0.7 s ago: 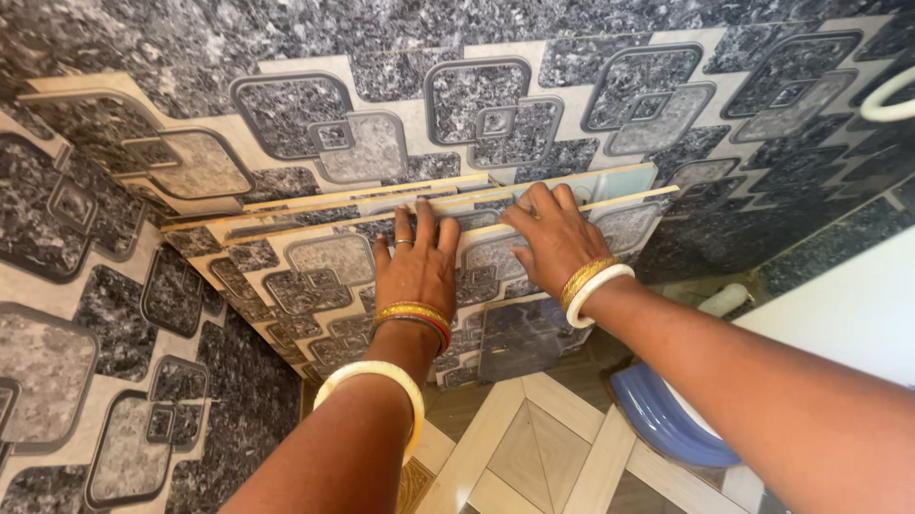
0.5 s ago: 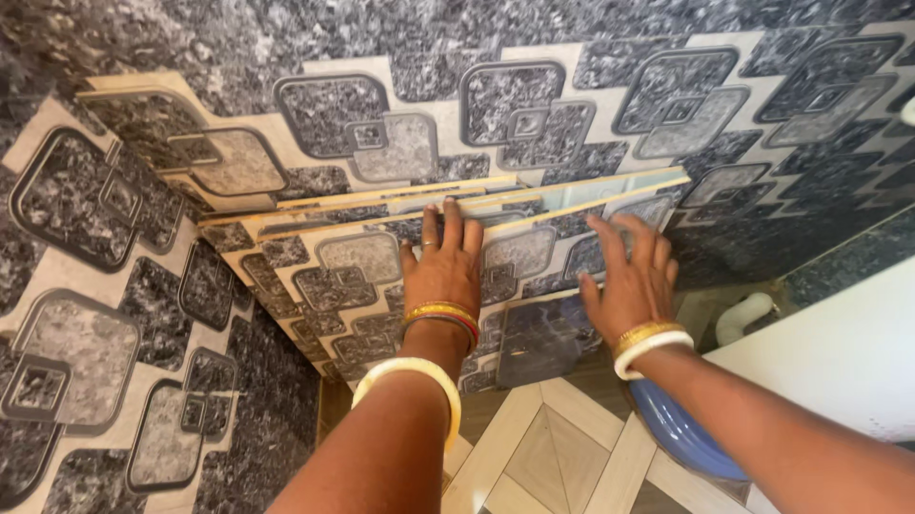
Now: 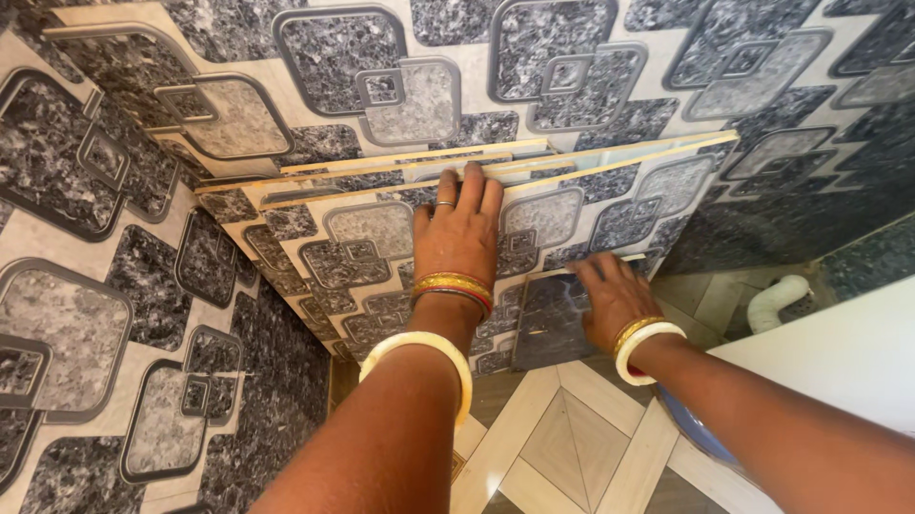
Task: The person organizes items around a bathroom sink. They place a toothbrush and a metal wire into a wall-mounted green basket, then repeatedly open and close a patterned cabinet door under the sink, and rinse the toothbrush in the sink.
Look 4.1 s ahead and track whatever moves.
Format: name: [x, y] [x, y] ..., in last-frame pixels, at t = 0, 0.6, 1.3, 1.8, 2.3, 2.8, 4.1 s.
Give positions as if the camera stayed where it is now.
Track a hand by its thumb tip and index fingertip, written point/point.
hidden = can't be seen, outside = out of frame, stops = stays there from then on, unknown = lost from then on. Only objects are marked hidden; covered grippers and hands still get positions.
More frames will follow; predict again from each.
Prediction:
small dark blue tile: [569, 317] [572, 316] [597, 299] [607, 315] [629, 412] outside hidden
left hand: [484, 216]/[488, 187] [478, 226]/[489, 174] [578, 305]/[582, 258] [576, 317]/[576, 305] [573, 427]/[586, 405] outside outside
right hand: [590, 315]/[571, 261] [593, 288]/[577, 279] [600, 286]/[600, 287] [631, 300]/[619, 295] [660, 408]/[657, 404] outside unknown

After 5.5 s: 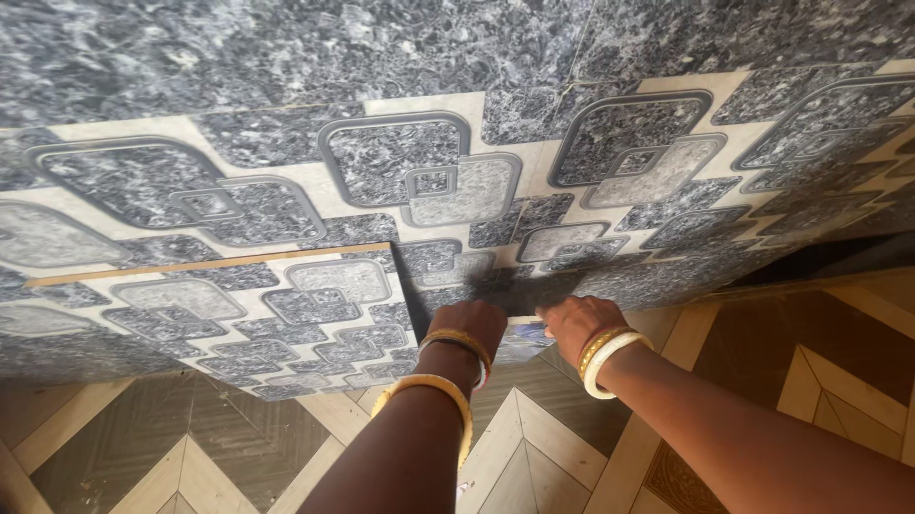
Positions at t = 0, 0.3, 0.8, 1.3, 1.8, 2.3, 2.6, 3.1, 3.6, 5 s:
small dark blue tile: [523, 337] [496, 328] [478, 321] [537, 335] [557, 331] [503, 361] [503, 361] [503, 361] [503, 361] hidden
left hand: [481, 346]/[487, 338] [468, 338]/[476, 330] [459, 325]/[467, 316] [515, 358]/[523, 321] [527, 339]/[531, 296] [503, 324]/[519, 276] [468, 328]/[481, 280] [387, 381]/[403, 325] [258, 494]/[277, 423] outside
right hand: [565, 324]/[549, 318] [549, 314]/[539, 308] [542, 308]/[527, 300] [581, 327]/[574, 318] [577, 340]/[552, 293] [557, 323]/[539, 278] [500, 322]/[493, 284] [417, 369]/[412, 327] [299, 467]/[298, 423] outside

